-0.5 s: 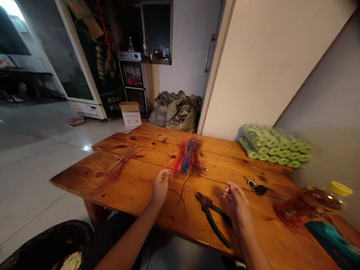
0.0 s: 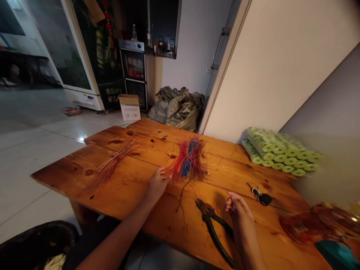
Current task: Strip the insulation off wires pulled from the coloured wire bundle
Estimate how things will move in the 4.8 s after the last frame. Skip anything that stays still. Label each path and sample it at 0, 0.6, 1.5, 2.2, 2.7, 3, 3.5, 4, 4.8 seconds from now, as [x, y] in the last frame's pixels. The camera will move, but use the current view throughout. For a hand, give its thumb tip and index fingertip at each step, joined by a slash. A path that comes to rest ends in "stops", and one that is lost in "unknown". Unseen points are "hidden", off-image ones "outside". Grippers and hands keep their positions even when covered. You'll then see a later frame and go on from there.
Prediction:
thin red wire strand: [231, 202] [198, 215] [243, 222] [216, 212] [228, 212] [262, 226] [210, 207] [218, 209] [223, 223]
left hand: [170, 175]/[168, 170] [193, 219]/[199, 219] [202, 199]/[205, 197] [201, 214]/[212, 211] [192, 213]/[202, 208] [175, 187]/[179, 187] [187, 195]/[189, 196] [188, 198]/[189, 201] [198, 201]/[199, 202]
right hand: [232, 196]/[229, 193] [197, 220]/[196, 201] unknown

